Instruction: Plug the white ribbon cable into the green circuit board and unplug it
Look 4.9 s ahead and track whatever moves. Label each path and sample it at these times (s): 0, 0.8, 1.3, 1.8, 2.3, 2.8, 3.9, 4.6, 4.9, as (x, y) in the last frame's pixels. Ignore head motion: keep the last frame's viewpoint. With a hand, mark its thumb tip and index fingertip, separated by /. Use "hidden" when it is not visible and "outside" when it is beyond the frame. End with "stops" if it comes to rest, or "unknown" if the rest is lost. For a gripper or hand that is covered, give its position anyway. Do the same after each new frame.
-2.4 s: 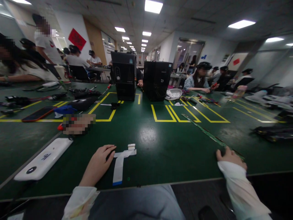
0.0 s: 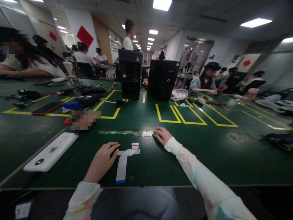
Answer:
white ribbon cable with blue tip: (124, 159) (124, 159) (129, 155) (141, 146) stops
left hand: (118, 150)/(120, 145) (124, 155)/(127, 148) (143, 157)/(145, 147) (150, 148)/(152, 142) (149, 149)/(151, 142) (152, 150)/(151, 142) (153, 147)/(151, 141) (151, 146)/(149, 139) (149, 147)/(150, 140)
right hand: (156, 135)/(152, 132) (155, 140)/(151, 136) stops

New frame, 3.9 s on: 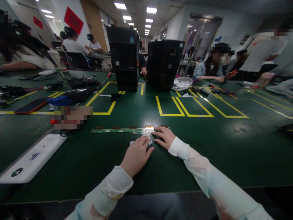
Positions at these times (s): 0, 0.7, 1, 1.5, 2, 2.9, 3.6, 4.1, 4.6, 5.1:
left hand: (153, 147)/(151, 139) (152, 146)/(149, 137) (150, 147)/(150, 138) (150, 147)/(150, 137) (153, 150)/(150, 138) (152, 148)/(149, 137) (151, 145)/(150, 136) (154, 146)/(150, 136) (138, 138)/(138, 133) (110, 154)/(108, 145)

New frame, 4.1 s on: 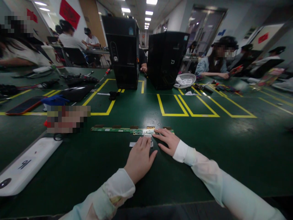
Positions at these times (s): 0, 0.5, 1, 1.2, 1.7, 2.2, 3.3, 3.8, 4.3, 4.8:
long green circuit board: (132, 130) (134, 132) (129, 137) (128, 137) (129, 138) (131, 140) (223, 135) (235, 133) (244, 133) (247, 134)
white ribbon cable with blue tip: (138, 149) (139, 150) (139, 150) (139, 150) (139, 150) (140, 150) (219, 143) (221, 135) (224, 130) (226, 136)
left hand: (156, 150)/(152, 139) (139, 142)/(139, 136) (109, 159)/(107, 149) stops
right hand: (159, 144)/(152, 135) (158, 143)/(153, 134) (158, 142)/(152, 134) (158, 141)/(152, 134) (151, 149)/(146, 140) (153, 152)/(148, 140) (234, 149)/(226, 142) (237, 145)/(231, 142) (236, 138)/(237, 135) (236, 139)/(238, 138)

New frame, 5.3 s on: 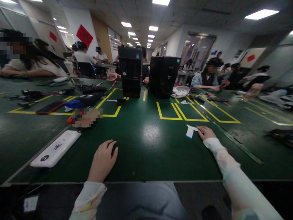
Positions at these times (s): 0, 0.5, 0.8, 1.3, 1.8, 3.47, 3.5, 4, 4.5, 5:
long green circuit board: (224, 131) (224, 131) (224, 131) (224, 131) (224, 131) (213, 130) (213, 130) (212, 130) (202, 129) (162, 126)
white ribbon cable with blue tip: (191, 130) (142, 143) (129, 152) (128, 154) stops
right hand: (198, 130)/(196, 128) (153, 142)/(149, 137) (141, 151)/(137, 144) (140, 154)/(135, 143) (190, 131)/(197, 127) (229, 137)/(234, 136) (232, 137)/(237, 137) (234, 139)/(241, 143) (224, 136)/(229, 134) (186, 135)/(186, 129)

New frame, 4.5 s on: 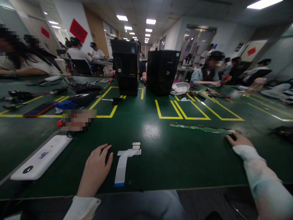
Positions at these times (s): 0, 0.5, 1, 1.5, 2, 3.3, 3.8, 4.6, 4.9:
long green circuit board: (203, 128) (161, 126) (149, 127) (135, 131) (128, 133) (128, 136) stops
white ribbon cable with blue tip: (124, 160) (124, 160) (124, 160) (124, 160) (124, 160) (126, 158) (128, 156) (131, 156) (131, 156)
left hand: (112, 153)/(110, 146) (112, 153)/(110, 146) (112, 153)/(110, 146) (112, 153)/(111, 146) (112, 153)/(110, 146) (137, 154)/(140, 147) (144, 157)/(146, 149) (150, 157)/(147, 146) (151, 156)/(147, 146)
right hand: (226, 134)/(231, 132) (187, 135)/(187, 128) (175, 131)/(176, 123) (165, 134)/(165, 126) (157, 139)/(154, 131) (151, 149)/(148, 139) unknown

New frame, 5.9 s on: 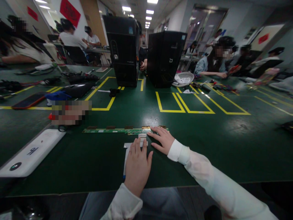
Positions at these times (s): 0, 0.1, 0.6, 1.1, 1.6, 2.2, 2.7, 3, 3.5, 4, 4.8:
long green circuit board: (126, 131) (126, 131) (126, 130) (126, 130) (127, 130) (126, 130) (126, 131) (127, 130) (141, 130) (176, 128) (214, 129)
white ribbon cable with blue tip: (130, 151) (130, 151) (130, 151) (130, 151) (130, 150) (131, 151) (131, 151) (131, 151) (151, 150) (180, 146) (208, 138)
left hand: (150, 150)/(146, 140) (150, 151)/(145, 140) (149, 150)/(145, 139) (151, 149)/(146, 138) (151, 148)/(146, 136) (115, 154)/(113, 142) (117, 154)/(116, 144) stops
right hand: (152, 144)/(148, 133) (152, 144)/(148, 133) (152, 144)/(148, 134) (152, 144)/(148, 133) (152, 144)/(147, 133) (151, 145)/(145, 136) (146, 149)/(141, 140) (146, 149)/(141, 140) (163, 145)/(158, 137) (196, 147)/(189, 138) (225, 146)/(220, 138)

